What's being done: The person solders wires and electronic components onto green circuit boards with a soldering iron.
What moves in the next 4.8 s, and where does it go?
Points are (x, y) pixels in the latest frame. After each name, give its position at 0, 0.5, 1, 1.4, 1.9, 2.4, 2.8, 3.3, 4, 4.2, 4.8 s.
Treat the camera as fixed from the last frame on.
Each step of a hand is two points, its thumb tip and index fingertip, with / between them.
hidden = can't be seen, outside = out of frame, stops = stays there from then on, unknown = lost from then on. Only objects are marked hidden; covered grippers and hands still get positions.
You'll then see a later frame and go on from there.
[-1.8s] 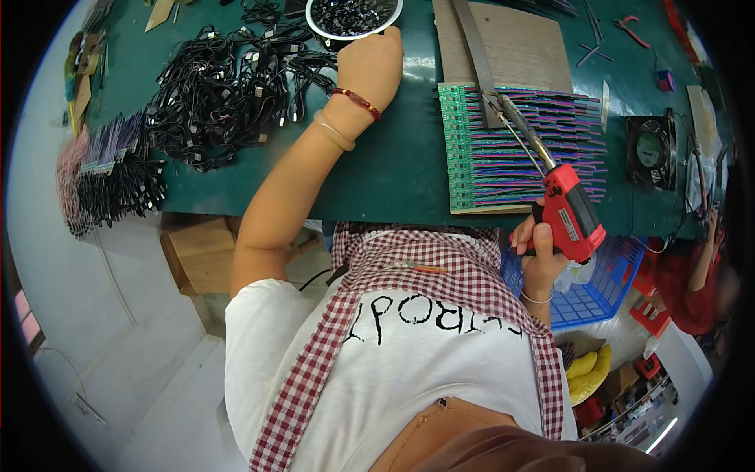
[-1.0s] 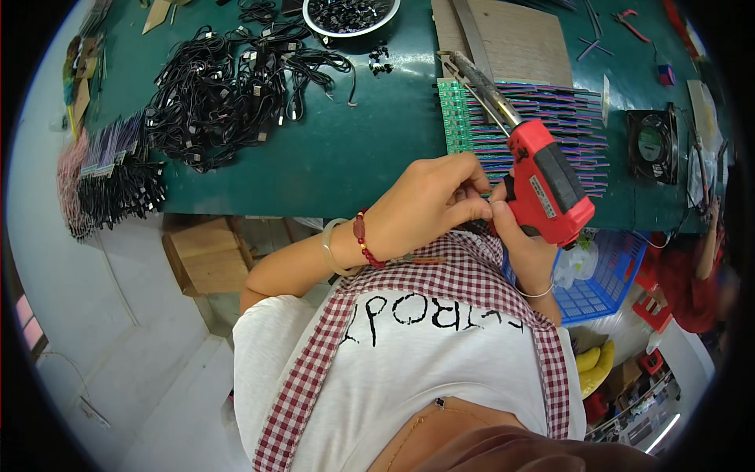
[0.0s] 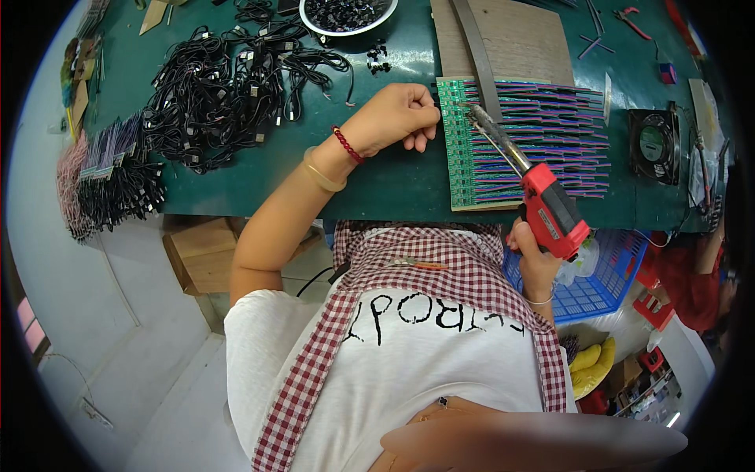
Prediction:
red soldering gun: (544, 197) (534, 194) (533, 196) (536, 194) (544, 203) (560, 198) (571, 195) (581, 193) (572, 179) (572, 179) (523, 171)
left hand: (439, 114)/(431, 120) (440, 113)/(430, 119) (439, 114)/(429, 118) (439, 114)/(429, 118) (438, 113)/(428, 117) (439, 115)/(427, 123) (381, 64)/(378, 61) (396, 76)/(391, 74) (398, 79)/(396, 78) (396, 82)/(396, 80) (483, 207)/(473, 200)
right hand: (522, 223)/(524, 223) (513, 222)/(514, 226) (511, 222)/(514, 221) (512, 223)/(517, 214) (516, 227)/(524, 206) (529, 222)/(537, 199) (542, 218)/(548, 194) (547, 217)/(555, 189) (542, 208)/(543, 179) (542, 208)/(544, 179) (482, 213)/(486, 201)

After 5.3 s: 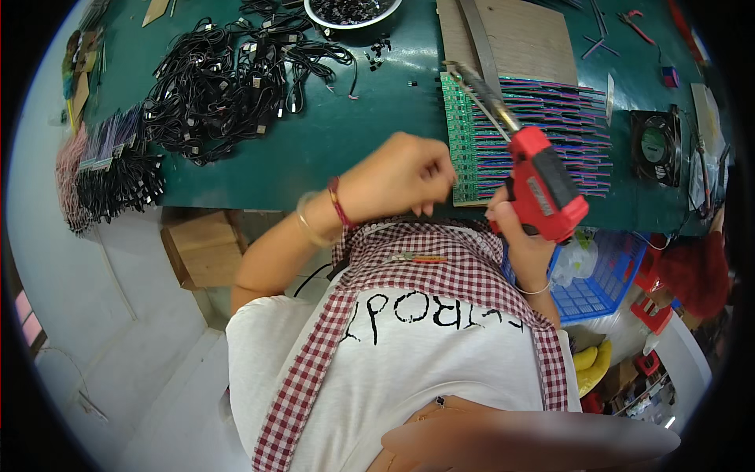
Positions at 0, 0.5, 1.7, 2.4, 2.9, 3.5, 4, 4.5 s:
red soldering gun: (537, 166) (546, 202) (533, 205) (550, 209) (564, 206) (556, 157) (535, 162) (518, 163)
small black electronic component: (464, 155) (444, 118) hidden (445, 117) hidden hidden hidden hidden
small black electronic component: hidden hidden hidden hidden hidden (447, 138) (482, 192) (472, 199)
left hand: (446, 180)/(445, 183) (442, 119)/(436, 129) unknown
right hand: (496, 206)/(500, 198) (529, 233)/(527, 206) (512, 233)/(511, 222) (526, 237)/(529, 208) (539, 232)/(542, 204) (508, 197)/(526, 161) (487, 195)/(492, 190) (477, 200)/(488, 190)

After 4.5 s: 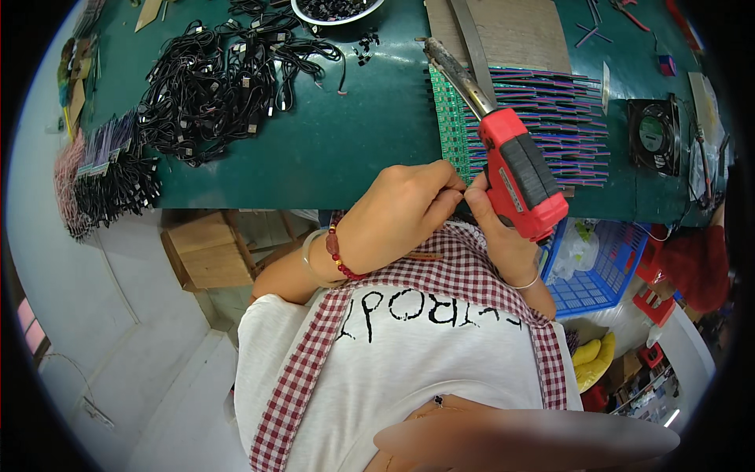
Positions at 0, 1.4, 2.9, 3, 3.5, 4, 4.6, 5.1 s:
red soldering gun: (511, 153) (532, 202) (679, 290) (682, 286) (692, 259) (676, 256) (558, 143) (554, 150)
small black electronic component: (465, 191) (437, 119) hidden hidden hidden hidden hidden hidden
left hand: (456, 193)/(454, 190) (436, 122)/(423, 124) (421, 124)/(407, 128) (419, 120)/(409, 126) (351, 57)/(350, 47) (371, 55)/(362, 55) (491, 191)/(495, 179) (481, 197)/(480, 186)
right hand: (470, 191)/(481, 181) (507, 230)/(514, 216) (663, 274)/(669, 252) (673, 265)/(679, 254) (676, 248)/(678, 236) (655, 259)/(657, 224) (498, 192)/(523, 150) (494, 193)/(522, 153)

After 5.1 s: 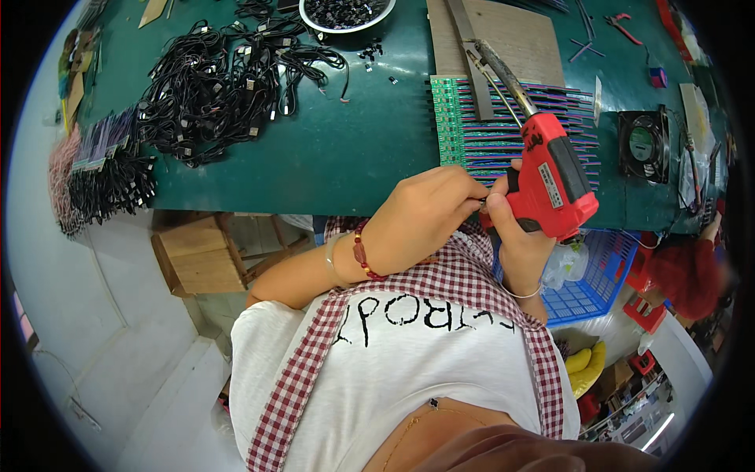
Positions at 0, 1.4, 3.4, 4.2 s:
red soldering gun: (549, 158) (527, 223) (539, 226) (526, 230)
small black electronic component: (486, 199) (437, 141) stops
left hand: (478, 202)/(478, 192) (435, 141)/(426, 149) stops
right hand: (491, 198)/(518, 161) (507, 250)/(510, 222) (515, 253)/(517, 222) (502, 253)/(499, 257)

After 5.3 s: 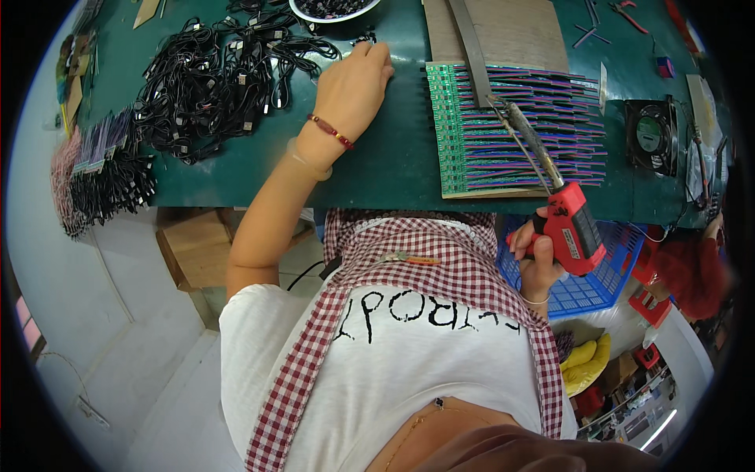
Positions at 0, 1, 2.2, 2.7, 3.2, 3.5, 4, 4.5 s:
red soldering gun: (569, 214) (513, 179) (529, 224) (529, 224) (540, 230) (544, 227) (570, 224) (549, 179)
small black electronic component: hidden (466, 202) (437, 136) (437, 136) (436, 136) (436, 136) hidden hidden
left hand: (388, 69)/(380, 63) (457, 201)/(457, 196) (434, 139)/(425, 144) (437, 138)/(424, 141) (435, 138)/(423, 141) (437, 137)/(426, 143) (369, 59)/(356, 56) (484, 205)/(483, 200)
right hand: (545, 237)/(543, 206) (471, 213)/(479, 193) (503, 251)/(508, 239) (504, 250)/(506, 243) (511, 255)/(508, 250) (517, 251)/(511, 245) (545, 248)/(542, 212) (488, 214)/(514, 173)

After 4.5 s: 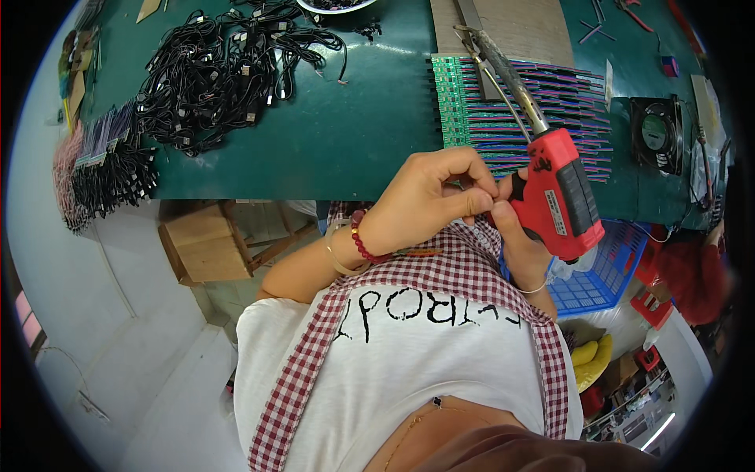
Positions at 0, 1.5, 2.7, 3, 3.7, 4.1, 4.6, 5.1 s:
red soldering gun: (554, 173) (536, 228) (544, 231) (544, 231) (579, 225) (561, 185) (514, 181) (549, 217)
small black electronic component: (494, 199) (441, 140) (441, 140) (442, 140) hidden hidden hidden hidden
small black electronic component: hidden hidden hidden hidden hidden (479, 177) (469, 205) (441, 151)
left hand: (489, 199)/(488, 194) (440, 142)/(431, 145) (440, 142)/(431, 145) (441, 142)/(431, 144) (373, 43)/(359, 44) (473, 165)/(475, 166) (459, 200)/(457, 200) (437, 150)/(431, 159)
right hand: (493, 208)/(519, 167) (505, 252)/(509, 250) (515, 254)/(515, 239) (517, 253)/(518, 230) (553, 247)/(553, 215) (500, 211)/(524, 174) (475, 212)/(482, 198) (522, 248)/(517, 235)

